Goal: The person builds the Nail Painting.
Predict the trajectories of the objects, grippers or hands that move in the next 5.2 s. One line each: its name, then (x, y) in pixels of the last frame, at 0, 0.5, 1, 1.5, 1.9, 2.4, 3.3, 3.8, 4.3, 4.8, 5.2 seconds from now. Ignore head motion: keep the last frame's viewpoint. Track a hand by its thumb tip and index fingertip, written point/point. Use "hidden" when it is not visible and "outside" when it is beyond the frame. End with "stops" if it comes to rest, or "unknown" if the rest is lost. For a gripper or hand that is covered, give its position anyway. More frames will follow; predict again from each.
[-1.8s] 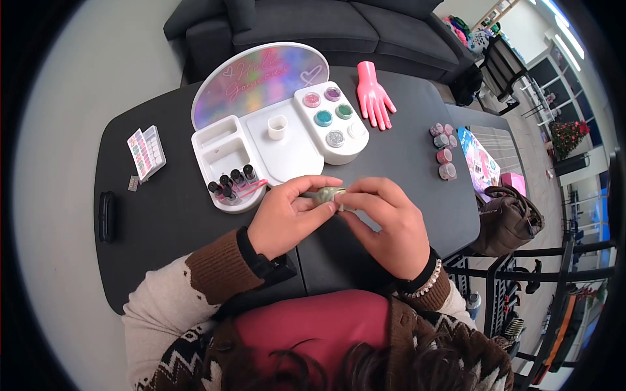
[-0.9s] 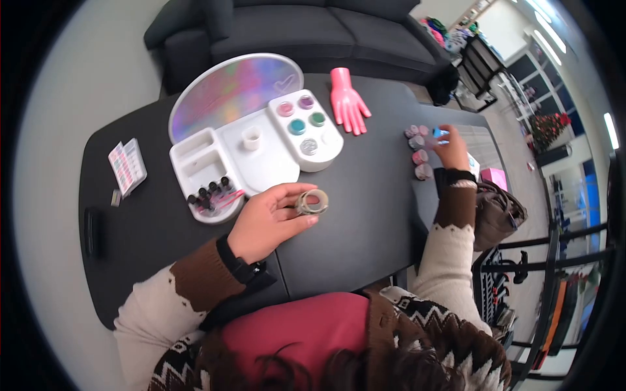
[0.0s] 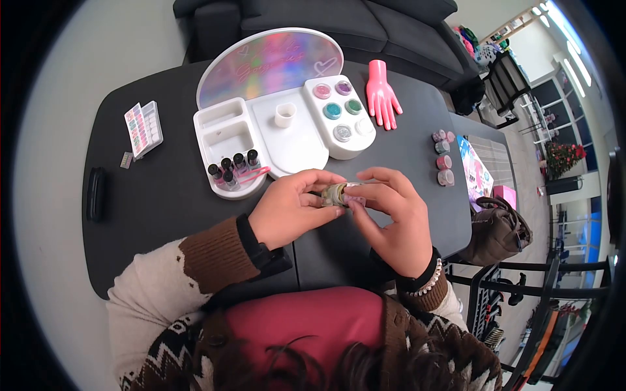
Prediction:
green nail foil roll: (334, 195) (332, 195) (327, 199) (330, 191) (334, 183) (337, 189) (328, 190) (330, 190) (333, 189) (333, 186) (332, 199)
pale pink patterned foil roll: (354, 195) (354, 197) (346, 200) (341, 189) (338, 184) (339, 189) hidden hidden hidden hidden hidden
pink nail foil roll: (450, 137) (450, 137) (450, 137) (450, 137) (454, 131) (457, 125) (350, 190) (349, 193) (354, 191) (345, 188) (343, 201)
left hand: (340, 210)/(343, 180) (338, 206)/(341, 184) (334, 209)/(337, 188) (335, 201)/(337, 179) (332, 184)/(334, 167) (342, 206)/(342, 171) (337, 199)/(340, 174) (338, 200)/(342, 173) (339, 200)/(344, 172) (339, 205)/(346, 165) (335, 212)/(348, 179)
right hand: (355, 202)/(353, 187) (351, 202)/(354, 189) (344, 209)/(348, 203) (341, 200)/(344, 160) (439, 142)/(445, 111) (456, 127)/(454, 118) (355, 203)/(356, 189) (358, 207)/(358, 195) (361, 204)/(357, 191) (356, 199)/(355, 179) (358, 202)/(363, 187)

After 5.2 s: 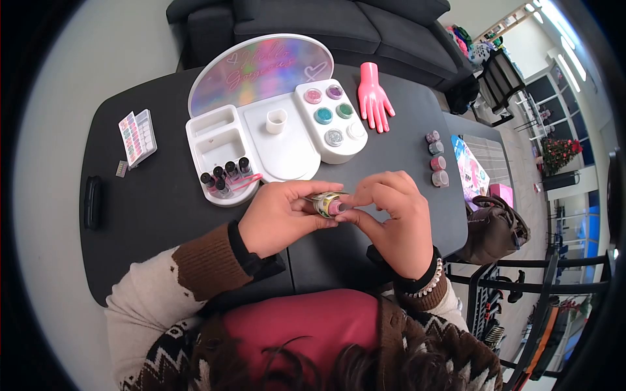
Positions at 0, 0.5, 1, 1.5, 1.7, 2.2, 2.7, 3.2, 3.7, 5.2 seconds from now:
green nail foil roll: (324, 204) (324, 205) (329, 198) (327, 193) (329, 191) (333, 190) (331, 188) (330, 187) (333, 188) (206, 133)
left hand: (327, 217)/(340, 183) (330, 219)/(342, 189) (337, 220)/(345, 182) (333, 203)/(333, 173) (333, 206)/(334, 173) (334, 205)/(331, 165) (335, 202)/(331, 159) (334, 199)/(324, 157) (333, 201)/(317, 156) (213, 150)/(214, 117)
right hand: (350, 207)/(354, 192) (346, 209)/(351, 199) (343, 211)/(349, 195) (350, 207)/(348, 187) (355, 203)/(356, 174) (344, 205)/(354, 161) (340, 196)/(346, 166) (338, 193)/(344, 162) (341, 201)/(345, 164) (388, 186)/(384, 158)

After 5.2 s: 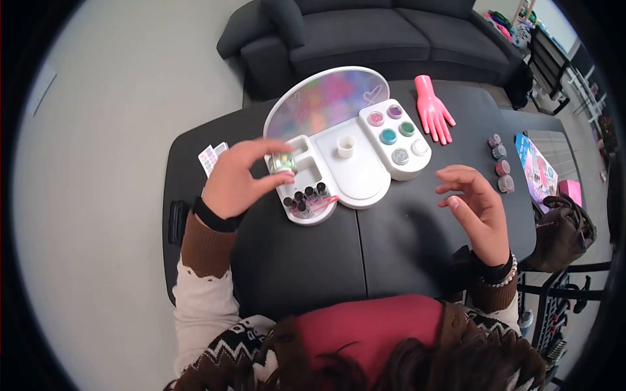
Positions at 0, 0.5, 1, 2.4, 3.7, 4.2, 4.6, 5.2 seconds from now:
green nail foil roll: (283, 163) (292, 182) stops
translucent pinkish foil roll: (506, 184) (506, 184) (497, 176) (421, 210) (396, 187) (405, 192) (402, 187) (400, 193)
red-pink nail foil roll: (503, 168) (503, 168) hidden (505, 168) (406, 188) (413, 190) (404, 185) (403, 191)
left hand: (291, 178)/(288, 149) (292, 181)/(299, 160) (430, 233)/(441, 217) (421, 206)/(422, 188) (399, 189)/(401, 169) (406, 195)/(406, 174) (400, 187)/(402, 173) (395, 193)/(399, 172)
right hand: (448, 199)/(443, 173) (511, 179)/(524, 167) (497, 180)/(503, 172) (503, 164)/(510, 160) (415, 206)/(412, 192) (418, 193)/(428, 170) (414, 204)/(419, 184) (409, 209)/(414, 195)

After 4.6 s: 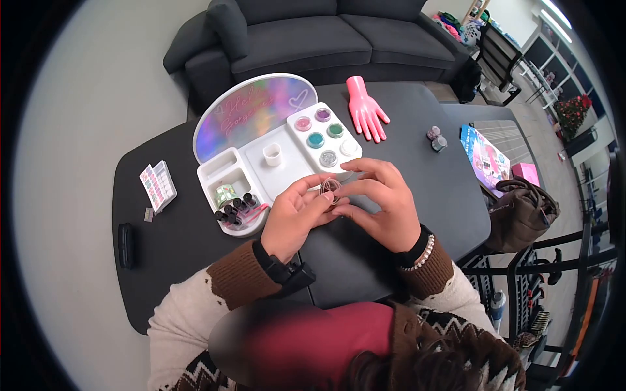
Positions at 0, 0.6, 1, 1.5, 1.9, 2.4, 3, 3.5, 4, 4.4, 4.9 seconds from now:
translucent pinkish foil roll: (330, 189) (328, 195) (334, 196) (341, 208) (337, 199) (332, 197) (320, 195) (330, 199) (338, 217) (325, 221) (325, 221)
silver-blue nail foil roll: (439, 144) (439, 144) (439, 144) (439, 144) (428, 145) (408, 146) (326, 253) (349, 203) (351, 186) (341, 194) (344, 195)
left hand: (327, 189)/(331, 175) (323, 195)/(328, 174) (321, 187)/(331, 180) (327, 191)/(344, 192) (327, 189)/(335, 177) (327, 190)/(339, 178) (318, 187)/(326, 176) (319, 187)/(327, 174) (330, 205)/(333, 200) (332, 218)/(332, 200) (341, 210)/(343, 179)
right hand: (343, 204)/(344, 184) (339, 210)/(341, 195) (341, 211)/(344, 198) (336, 221)/(336, 200) (427, 129)/(439, 119) (416, 156)/(418, 140) (338, 251)/(325, 230) (342, 211)/(342, 186) (350, 197)/(349, 174) (347, 201)/(350, 169) (356, 201)/(350, 176)

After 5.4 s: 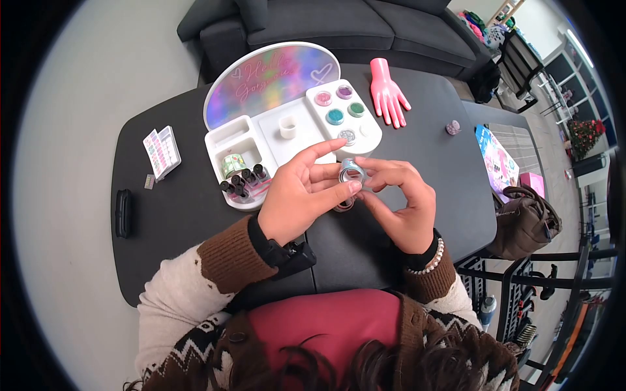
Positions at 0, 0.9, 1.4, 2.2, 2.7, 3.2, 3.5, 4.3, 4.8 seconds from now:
silver-blue nail foil roll: (352, 175) (356, 176) (373, 218) (372, 183) (344, 201) (344, 200) (343, 200) hidden hidden
purple patterned nail foil roll: (453, 127) (453, 127) (453, 127) (453, 127) (453, 127) (453, 127) (453, 127) (342, 211) (346, 200)
left hand: (353, 182)/(344, 141) (348, 175)/(336, 144) (365, 216)/(357, 162) (335, 165)/(340, 143) (325, 180)/(332, 162) (327, 183)/(335, 165) (326, 177)/(332, 159) (336, 208)/(349, 188) (336, 218)/(345, 205)
right hand: (362, 190)/(370, 177) (354, 208)/(344, 193) (393, 190)/(390, 177) (371, 191)/(369, 177) (352, 203)/(348, 188) (341, 204)/(352, 189) (432, 127)/(440, 113) (345, 220)/(352, 182) (378, 179)/(375, 176)

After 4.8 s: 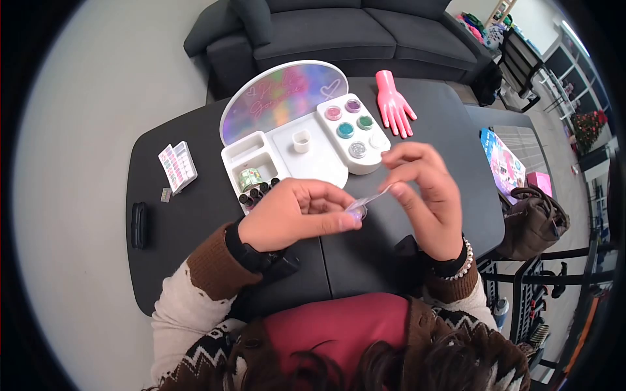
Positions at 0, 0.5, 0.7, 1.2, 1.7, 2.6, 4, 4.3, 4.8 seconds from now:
purple patterned nail foil roll: (358, 209) (351, 195) (349, 195) (367, 230) (379, 194) (359, 204) (370, 203) stops
left hand: (351, 225)/(358, 213) (334, 185)/(353, 179) (335, 187)/(350, 179) (356, 246)/(363, 222) (346, 218)/(352, 204) (340, 236)/(342, 223) (345, 233)/(351, 215) (346, 237)/(350, 220) (348, 245)/(351, 220)
right hand: (388, 187)/(384, 185) (350, 214)/(342, 203) (358, 214)/(345, 201) (370, 226)/(369, 218) (378, 200)/(376, 187) (364, 216)/(360, 211) (367, 212)/(371, 205) (369, 212)/(368, 207) (373, 225)/(367, 212)

